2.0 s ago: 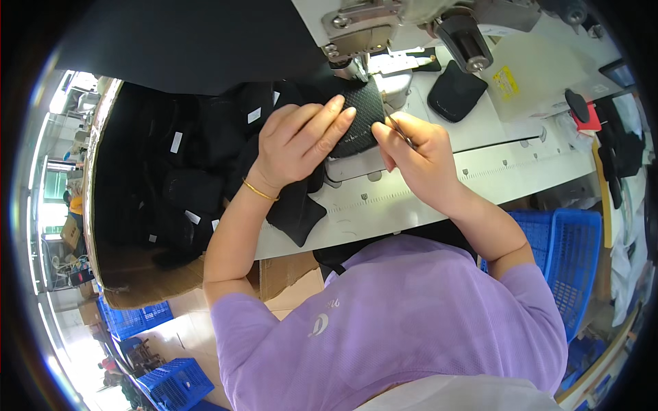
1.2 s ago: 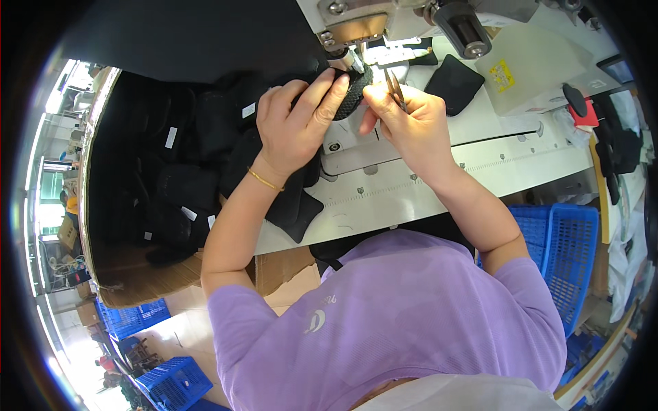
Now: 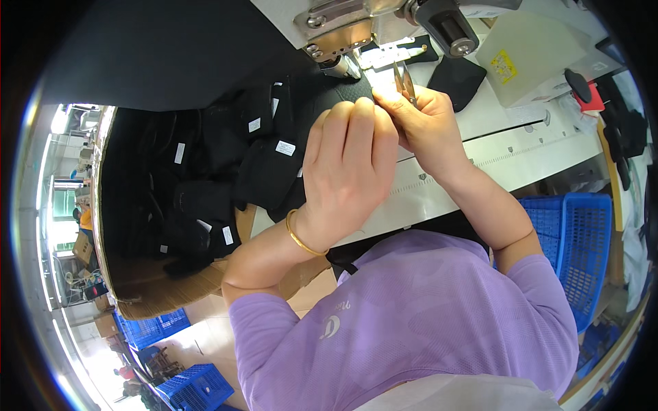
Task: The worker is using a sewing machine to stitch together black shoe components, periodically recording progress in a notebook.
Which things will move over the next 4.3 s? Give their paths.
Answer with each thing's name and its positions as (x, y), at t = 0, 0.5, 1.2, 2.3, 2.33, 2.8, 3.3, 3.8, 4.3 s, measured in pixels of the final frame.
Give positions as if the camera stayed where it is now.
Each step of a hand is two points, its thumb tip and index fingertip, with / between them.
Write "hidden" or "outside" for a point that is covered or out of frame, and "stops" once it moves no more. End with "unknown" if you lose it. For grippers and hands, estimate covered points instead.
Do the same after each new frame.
metal thread snips: (406, 85) (404, 85) (405, 84) (387, 150) (388, 150) (386, 208) (384, 149) (457, 157) (452, 59)
black mesh shoe tongue: (327, 99) (317, 86) (311, 82) (350, 184) (351, 184) (345, 169) (357, 180) (426, 173) (439, 46)
left hand: (372, 129)/(374, 114) (366, 115)/(366, 107) (368, 111)/(364, 103) (342, 154)/(341, 154) (342, 154)/(342, 154) (340, 152)/(351, 140) (336, 148)/(345, 148) (370, 162)/(354, 138) (319, 128)/(301, 105)
right hand: (379, 90)/(386, 122) (381, 88)/(380, 120) (381, 89)/(382, 122) (376, 159)/(378, 145) (377, 159)/(379, 145) (379, 209)/(373, 182) (381, 151)/(373, 154) (435, 165)/(431, 151) (437, 53)/(434, 65)

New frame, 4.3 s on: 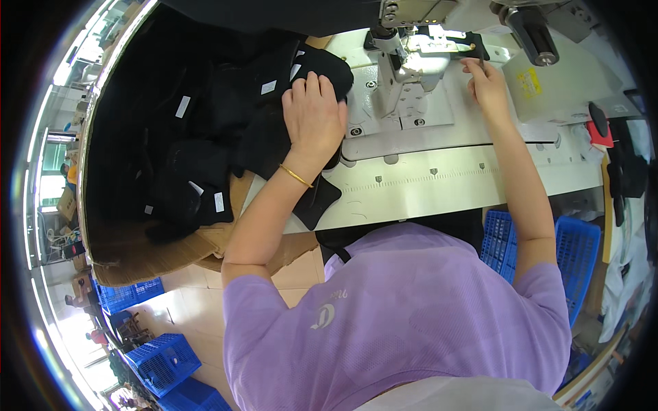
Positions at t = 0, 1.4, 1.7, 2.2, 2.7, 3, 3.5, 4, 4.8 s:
metal thread snips: (481, 65) (433, 127) (434, 125) (426, 99) (432, 84) (448, 78) stops
black mesh shoe tongue: (276, 139) (383, 91) (393, 88) (396, 84) (394, 72) (384, 58) (385, 67) (388, 54) (376, 43)
left hand: (336, 103)/(323, 76) (353, 36)/(362, 35) (362, 113)/(344, 60) (357, 87)/(385, 70) (354, 80)/(378, 58) (381, 99)/(395, 75) (386, 109)/(378, 97) (396, 102)/(405, 91) (399, 89)/(404, 81)
right hand: (468, 55)/(462, 66) (409, 117)/(419, 144) (410, 116)/(421, 142) (405, 92)/(413, 123) (405, 78)/(399, 109) (416, 75)/(413, 109) (415, 76)/(411, 109) (418, 75)/(416, 107) (418, 74)/(417, 109)

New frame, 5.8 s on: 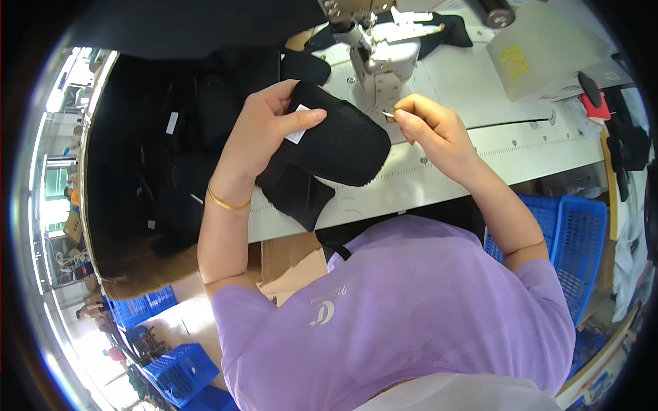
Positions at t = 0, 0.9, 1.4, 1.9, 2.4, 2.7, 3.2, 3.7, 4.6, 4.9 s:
metal thread snips: (394, 115) (385, 187) (385, 119) (496, 80) (430, 124) (420, 115) (417, 106) (417, 93) (414, 67) (414, 65)
black mesh shoe tongue: (334, 136) (342, 143) (360, 154) (462, 99) hidden hidden hidden hidden hidden hidden
black mesh shoe tongue: (257, 74) (257, 74) (257, 74) (255, 74) (321, 126) (350, 96) (347, 87) (360, 81) (361, 61) (340, 43)
left hand: (319, 114)/(323, 97) (337, 112)/(355, 106) (337, 114)/(347, 116) (281, 95)/(257, 80) (292, 131)/(318, 97) (335, 62)/(336, 45) (297, 38)/(310, 27) (336, 98)/(358, 82) (341, 88)/(357, 63) (355, 81)/(360, 64)
right hand: (399, 113)/(395, 122) (374, 200)/(375, 176) (388, 118)/(381, 129) (474, 83)/(464, 82) (404, 107)/(412, 100) (390, 114)/(390, 121) (388, 99)/(392, 128) (391, 88)/(395, 123) (384, 62)/(379, 94) (385, 63)/(379, 95)

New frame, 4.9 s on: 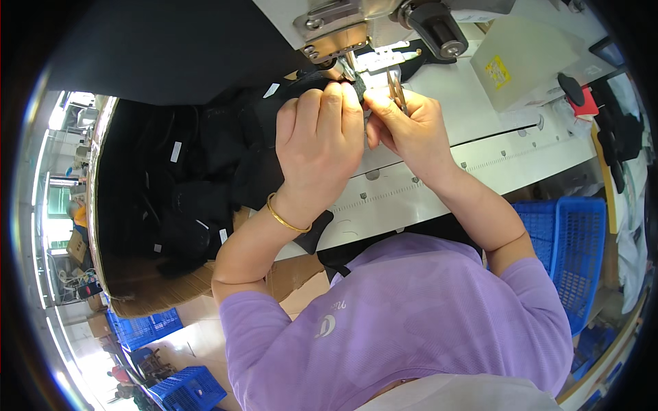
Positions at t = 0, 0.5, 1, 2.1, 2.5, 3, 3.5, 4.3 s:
metal thread snips: (397, 91) (403, 90) (400, 88) (375, 157) (385, 213) (376, 152) (475, 95) (413, 149)
black mesh shoe tongue: (324, 82) (325, 102) (311, 82) (338, 196) (338, 182) (349, 188) (452, 123) hidden
black mesh shoe tongue: hidden hidden hidden (289, 107) (289, 107) (289, 107) (289, 101) (343, 143)
left hand: (344, 111)/(347, 95) (364, 139)/(368, 126) (366, 117)/(362, 103) (338, 164)/(338, 161) (339, 155)/(348, 143) (337, 153)/(345, 153) (287, 97)/(268, 88) (315, 112)/(325, 103)
right hand: (369, 92)/(366, 122) (376, 92)/(380, 126) (376, 88)/(378, 123) (371, 163)/(383, 149) (377, 211)/(377, 188) (378, 150)/(376, 160) (457, 107)/(452, 109) (383, 155)/(389, 163)

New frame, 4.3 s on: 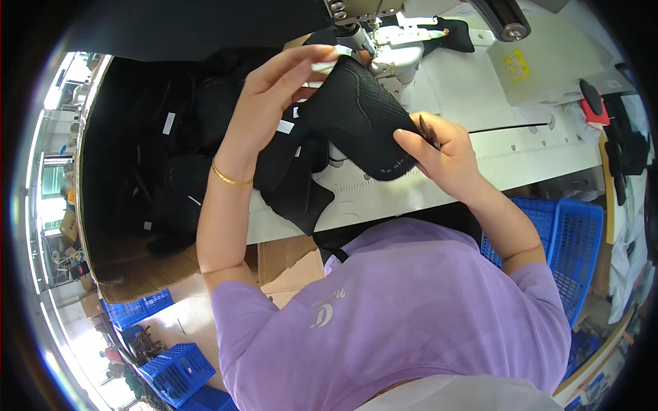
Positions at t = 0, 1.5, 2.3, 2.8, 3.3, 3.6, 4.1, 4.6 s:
metal thread snips: (428, 133) (409, 83) (416, 73) (424, 69) (425, 68) (424, 68) (414, 98) (387, 130)
black mesh shoe tongue: (360, 118) (366, 82) (350, 52) (354, 63) (338, 48) (335, 46) (379, 76) (350, 167)
left hand: (325, 83)/(337, 75) (335, 84)/(358, 64) (360, 90)/(360, 67) (379, 114)/(382, 102) (375, 90)/(380, 78) (375, 87)/(378, 75) (360, 73)/(361, 56) (341, 132)/(353, 121)
right hand: (395, 135)/(400, 145) (384, 82)/(389, 117) (386, 71)/(386, 111) (391, 70)/(393, 109) (397, 68)/(395, 104) (395, 68)/(392, 107) (399, 87)/(372, 100) (377, 137)/(386, 123)

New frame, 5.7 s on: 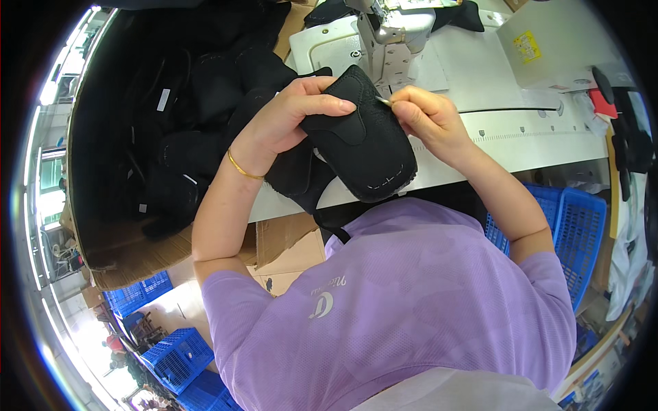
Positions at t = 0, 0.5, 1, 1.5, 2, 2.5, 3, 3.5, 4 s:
metal thread snips: (388, 102) (496, 16) (413, 121) (429, 79) (424, 74) (425, 69) (415, 44) (424, 39) (432, 38)
black mesh shoe tongue: (361, 136) (471, 36) hidden hidden hidden hidden hidden hidden hidden
black mesh shoe tongue: hidden (259, 116) (343, 87) (356, 64) (352, 56) (369, 45) (368, 33) (350, 9) (351, 31)
left hand: (347, 103)/(358, 101) (303, 135)/(278, 101) (315, 86)/(315, 65) (331, 22)/(332, 6) (318, 5)/(326, 9) (337, 63)/(361, 45) (332, 45)/(355, 19) (357, 55)/(370, 29) (389, 84)/(390, 69)
right hand: (394, 105)/(387, 115) (485, 23)/(481, 32) (385, 118)/(389, 109) (402, 79)/(400, 91) (399, 65)/(403, 94) (394, 60)/(406, 95) (389, 37)/(385, 72) (396, 36)/(389, 68) (399, 37)/(400, 76)

